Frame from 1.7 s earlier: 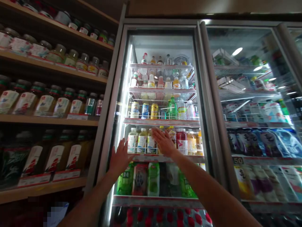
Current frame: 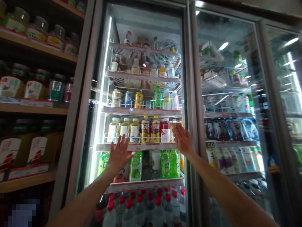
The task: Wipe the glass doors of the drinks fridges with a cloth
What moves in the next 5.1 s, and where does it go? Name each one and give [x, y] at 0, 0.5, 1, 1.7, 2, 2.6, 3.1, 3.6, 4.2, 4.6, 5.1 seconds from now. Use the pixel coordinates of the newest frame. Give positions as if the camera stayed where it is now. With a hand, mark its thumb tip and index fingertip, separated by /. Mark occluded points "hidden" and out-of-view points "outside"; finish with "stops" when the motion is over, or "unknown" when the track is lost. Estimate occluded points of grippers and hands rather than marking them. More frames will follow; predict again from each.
small pale cleaning cloth: [177, 130] [179, 135] [168, 143] [150, 160] [146, 176] [146, 153] [135, 169] [116, 173] [134, 154] [160, 151] [185, 162]
left hand: [134, 151]/[129, 138] [134, 165]/[132, 151] [140, 182]/[139, 167] [134, 184]/[133, 169] [133, 186]/[133, 171] [126, 181]/[126, 167] [110, 179]/[110, 164] [92, 178]/[95, 162] [86, 180]/[89, 165] [126, 166]/[125, 152] [154, 171]/[154, 156]
right hand: [176, 137]/[173, 129] [178, 145]/[175, 136] [168, 156]/[164, 147] [153, 170]/[146, 163] [148, 184]/[141, 177] [146, 167]/[140, 159] [137, 177]/[130, 170] [117, 181]/[109, 175] [136, 169]/[129, 161] [161, 161]/[156, 153] [182, 167]/[182, 157]

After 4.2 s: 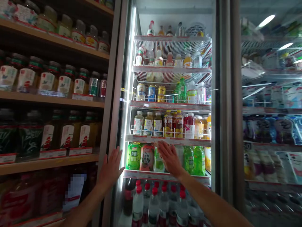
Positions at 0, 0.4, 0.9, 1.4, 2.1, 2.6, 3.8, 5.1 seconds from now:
small pale cleaning cloth: [160, 146] [187, 146] [216, 161] [198, 167] [184, 167] [173, 166] [144, 164] [190, 166]
left hand: [121, 165]/[122, 152] [154, 157]/[153, 144] [182, 166]/[181, 151] [180, 173]/[179, 159] [171, 177]/[169, 163] [160, 177]/[159, 163] [122, 179]/[123, 166] [170, 169]/[168, 154]
right hand: [163, 161]/[156, 153] [188, 157]/[183, 148] [211, 165]/[213, 155] [201, 173]/[194, 165] [188, 174]/[181, 166] [177, 176]/[170, 168] [147, 179]/[141, 171] [193, 169]/[185, 161]

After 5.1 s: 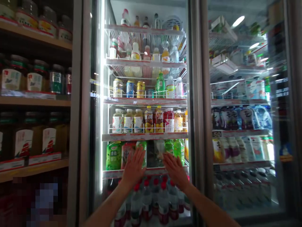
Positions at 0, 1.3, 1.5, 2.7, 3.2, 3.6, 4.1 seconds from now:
small pale cleaning cloth: [167, 158] [171, 126] [151, 141] [130, 123] [120, 121] [107, 126] [89, 131]
left hand: [147, 164]/[145, 150] [128, 151]/[126, 139] [124, 152]/[122, 140] [114, 152]/[111, 140] [107, 155]/[105, 143] [100, 160]/[100, 147] [85, 166]/[85, 152]
right hand: [169, 161]/[162, 155] [168, 136]/[165, 128] [155, 146]/[147, 140] [130, 135]/[124, 128] [122, 132]/[115, 126] [111, 132]/[104, 127] [93, 136]/[86, 133]

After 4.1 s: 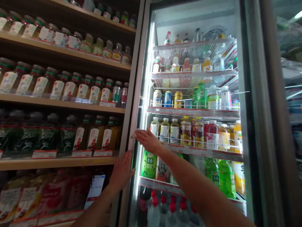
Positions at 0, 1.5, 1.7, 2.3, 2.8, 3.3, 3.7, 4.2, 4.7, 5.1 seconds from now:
small pale cleaning cloth: [138, 134] [250, 118] [214, 132] [203, 137] [177, 137] [170, 144] [154, 145] [158, 144] [164, 144] [155, 145]
left hand: [132, 167]/[132, 153] [174, 145]/[169, 133] [178, 143]/[170, 131] [208, 152]/[205, 139] [183, 144]/[179, 134] [176, 152]/[172, 141] [163, 154]/[159, 144] [163, 153]/[159, 143] [171, 154]/[167, 143] [164, 153]/[160, 143]
right hand: [141, 140]/[136, 136] [242, 125]/[241, 117] [218, 139]/[208, 131] [206, 149]/[209, 134] [231, 152]/[232, 139] [230, 154]/[233, 140] [227, 154]/[228, 142] stops

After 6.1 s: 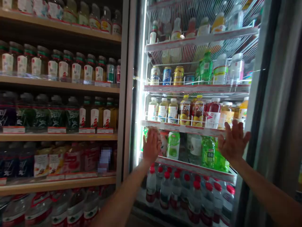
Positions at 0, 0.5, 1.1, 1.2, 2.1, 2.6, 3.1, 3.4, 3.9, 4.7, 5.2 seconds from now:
small pale cleaning cloth: [154, 136] [154, 132] [175, 140] [164, 139] [173, 127] [180, 122] [182, 121] [148, 113] [155, 111] [158, 115] [177, 119]
left hand: [158, 143]/[156, 132] [157, 140]/[154, 130] [175, 150]/[177, 139] [165, 149]/[166, 139] [175, 137]/[177, 126] [179, 132]/[182, 122] [181, 132]/[185, 122] [155, 118]/[151, 109] [162, 119]/[159, 109] [162, 122]/[160, 112] [179, 131]/[181, 120]
right hand: [218, 135]/[225, 123] [218, 135]/[225, 123] [219, 136]/[226, 123] [219, 136]/[225, 124] [219, 137]/[225, 125] [217, 136]/[224, 124] [217, 136]/[224, 124] [217, 136]/[224, 124] [217, 137]/[225, 124] [216, 137]/[225, 125] [202, 136]/[203, 124]

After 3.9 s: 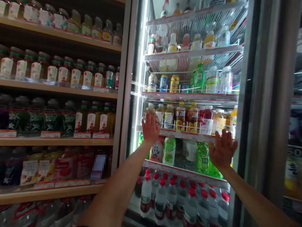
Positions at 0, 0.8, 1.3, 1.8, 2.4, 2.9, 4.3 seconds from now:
small pale cleaning cloth: [151, 117] [155, 121] [173, 125] [171, 122] [130, 130] [146, 138] [157, 139]
left hand: [158, 125]/[155, 115] [158, 128]/[157, 118] [174, 136]/[176, 126] [173, 130]/[175, 120] [140, 133]/[135, 125] [151, 144]/[150, 135] [157, 147]/[159, 138]
right hand: [210, 143]/[217, 131] [209, 143]/[217, 131] [197, 142]/[196, 130] stops

